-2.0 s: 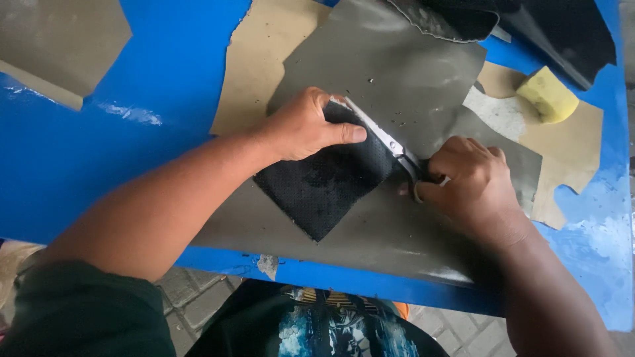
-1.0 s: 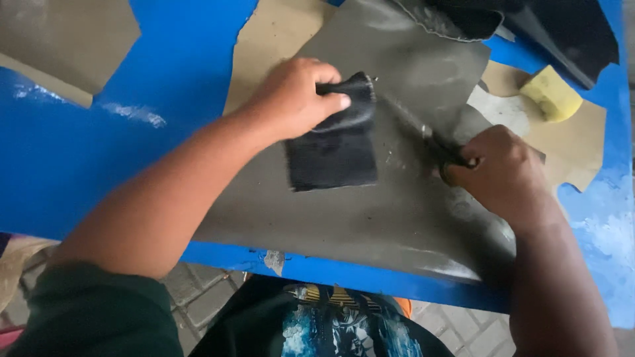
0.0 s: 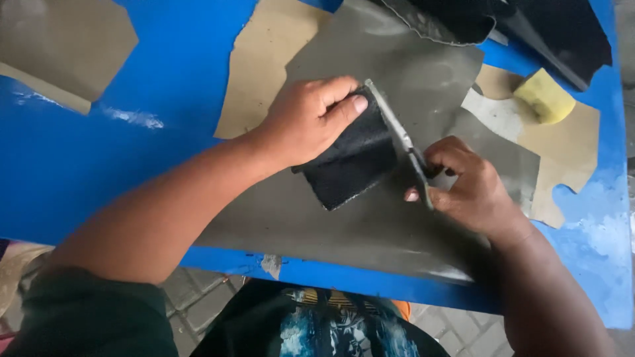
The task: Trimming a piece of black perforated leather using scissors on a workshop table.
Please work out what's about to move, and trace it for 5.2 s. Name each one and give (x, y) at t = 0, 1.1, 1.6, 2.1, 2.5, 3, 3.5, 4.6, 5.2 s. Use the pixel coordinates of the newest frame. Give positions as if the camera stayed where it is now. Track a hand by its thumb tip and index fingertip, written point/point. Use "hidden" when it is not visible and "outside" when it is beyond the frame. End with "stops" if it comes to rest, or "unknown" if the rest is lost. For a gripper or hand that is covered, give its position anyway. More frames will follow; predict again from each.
black perforated leather piece: (347, 154) (341, 165) (341, 167) (344, 167) (341, 165) (345, 160) (311, 129) (341, 160) (332, 171)
black-handled scissors: (409, 147) (393, 150) (392, 148) (395, 142) (394, 149) (404, 138) (413, 130) (401, 145) (397, 157)
left hand: (359, 98)/(349, 108) (373, 122)/(364, 129) (373, 115)/(364, 126) (377, 123)/(369, 135) (377, 122)/(364, 131) (362, 117)/(349, 119) (344, 143)/(370, 112) (370, 114)/(376, 103) (352, 147)/(324, 152)
right hand: (407, 197)/(425, 174) (390, 199)/(414, 180) (389, 196)/(410, 179) (390, 192)/(411, 178) (392, 200)/(415, 177) (398, 182)/(418, 176) (403, 177)/(427, 169) (393, 200)/(408, 181) (391, 210)/(406, 196)

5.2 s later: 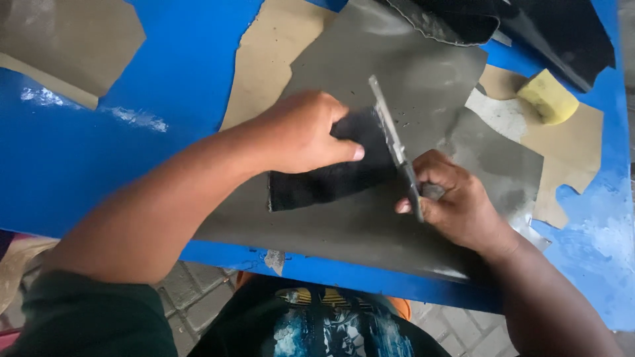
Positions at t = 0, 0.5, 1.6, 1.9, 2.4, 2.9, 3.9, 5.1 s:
black perforated leather piece: (335, 169) (348, 159) (349, 168) (343, 154) (347, 149) (342, 153) (336, 134) (348, 143)
black-handled scissors: (400, 155) (406, 154) (409, 154) (408, 161) (402, 155) (415, 148) (406, 158) (404, 158)
left hand: (355, 145)/(328, 149) (375, 122)/(350, 131) (382, 139)/(374, 139) (370, 132)/(362, 121) (371, 122)/(362, 120) (372, 134)/(363, 123) (356, 114)/(351, 101) (368, 112)/(366, 124)
right hand: (394, 208)/(409, 194) (406, 210)/(417, 183) (401, 211)/(415, 190) (406, 217)/(418, 192) (400, 208)/(422, 190) (415, 206)/(425, 186) (412, 211)/(423, 196) (408, 213)/(422, 195)

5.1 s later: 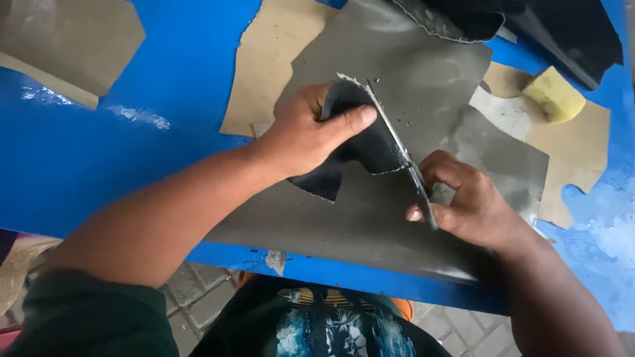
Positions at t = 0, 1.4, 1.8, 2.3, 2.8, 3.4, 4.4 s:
black perforated leather piece: (349, 144) (374, 163) (347, 170) (340, 182) (333, 185) (331, 166) (325, 180)
black-handled scissors: (407, 159) (422, 160) (415, 141) (393, 149) (392, 149) (404, 146) (393, 154)
left hand: (370, 112)/(368, 124) (394, 117)/(384, 130) (364, 119)/(360, 108) (365, 126)/(368, 131) (372, 171)/(361, 143) (353, 134)/(355, 125) (365, 134)/(367, 132)
right hand: (410, 214)/(424, 196) (411, 224)/(428, 199) (412, 184)/(423, 171) (410, 195)/(418, 179) (405, 191)/(420, 185) (413, 200)/(431, 173) (402, 204)/(419, 183)

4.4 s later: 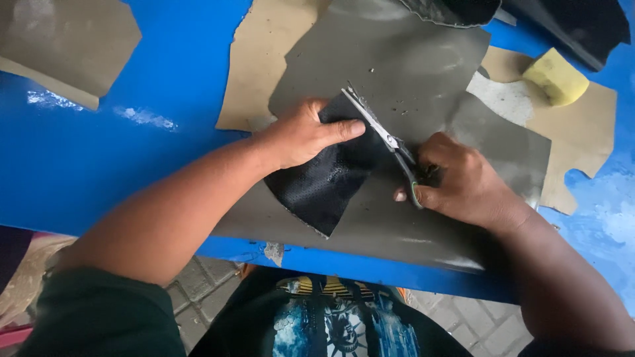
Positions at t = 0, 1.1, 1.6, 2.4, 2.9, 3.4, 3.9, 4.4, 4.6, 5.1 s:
black perforated leather piece: (324, 171) (323, 178) (324, 178) (325, 177) (327, 175) (329, 168) (325, 171) (328, 154) (329, 144) (329, 143)
black-handled scissors: (392, 143) (386, 140) (389, 135) (390, 137) (394, 131) (402, 141) (396, 141) (410, 150) (407, 150) (400, 147)
left hand: (362, 123)/(365, 121) (368, 128)/(364, 130) (369, 132)/(364, 136) (365, 118)/(372, 116) (364, 136)/(369, 123) (355, 126)/(361, 122) (359, 147)/(356, 137) (356, 122)/(354, 96) (350, 110)/(346, 84) (345, 105)/(336, 74)
right hand: (402, 193)/(420, 171) (388, 190)/(411, 174) (391, 183)/(415, 173) (399, 181)/(419, 166) (399, 175)/(417, 164) (415, 193)/(437, 174) (409, 192)/(433, 179) (427, 201)/(439, 180) (422, 202)/(438, 182) (414, 198)/(448, 189)

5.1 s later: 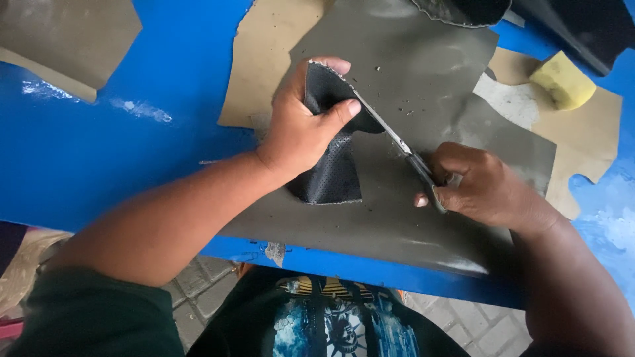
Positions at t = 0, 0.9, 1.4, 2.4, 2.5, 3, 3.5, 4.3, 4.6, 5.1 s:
black perforated leather piece: (334, 142) (337, 147) (339, 156) (341, 174) (347, 167) (340, 171) (339, 167) (337, 163) (358, 166) (351, 169)
black-handled scissors: (405, 148) (394, 145) (394, 144) (392, 147) (399, 140) (399, 139) (421, 120) (413, 129) (403, 136) (398, 141)
left hand: (351, 103)/(343, 71) (360, 113)/(357, 64) (369, 125)/(366, 61) (379, 158)/(389, 78) (375, 132)/(375, 88) (365, 109)/(365, 117) (353, 105)/(366, 80) (330, 118)/(338, 113) (359, 107)/(368, 104) (361, 112)/(369, 114)
right hand: (418, 199)/(452, 191) (401, 198)/(434, 186) (401, 197)/(433, 187) (402, 199)/(420, 189) (406, 196)/(424, 185) (399, 190)/(426, 180) (414, 174)/(431, 168) (410, 183)/(426, 162) (405, 193)/(424, 171) (406, 187)/(436, 178)

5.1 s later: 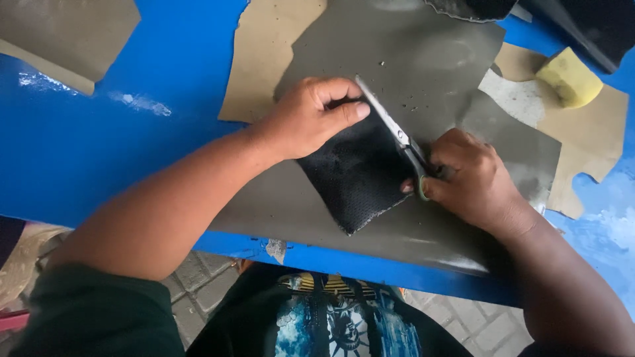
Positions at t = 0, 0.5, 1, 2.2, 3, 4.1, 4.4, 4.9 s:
black perforated leather piece: (354, 167) (355, 167) (358, 149) (359, 164) (359, 148) (356, 125) (347, 143) (351, 156)
black-handled scissors: (402, 138) (401, 135) (403, 133) (399, 142) (407, 135) (421, 123) (447, 117) (440, 113)
left hand: (365, 108)/(373, 111) (367, 136)/(367, 113) (368, 111)/(356, 107) (382, 122)/(373, 126) (366, 109)/(364, 109) (330, 58)/(349, 80) (321, 93)/(333, 46) (351, 133)/(352, 123)
right hand: (409, 184)/(440, 175) (406, 181)/(424, 171) (416, 185)/(433, 165) (398, 192)/(425, 175) (414, 189)/(435, 163) (420, 180)/(434, 164) (476, 145)/(436, 179) (469, 134)/(430, 176)

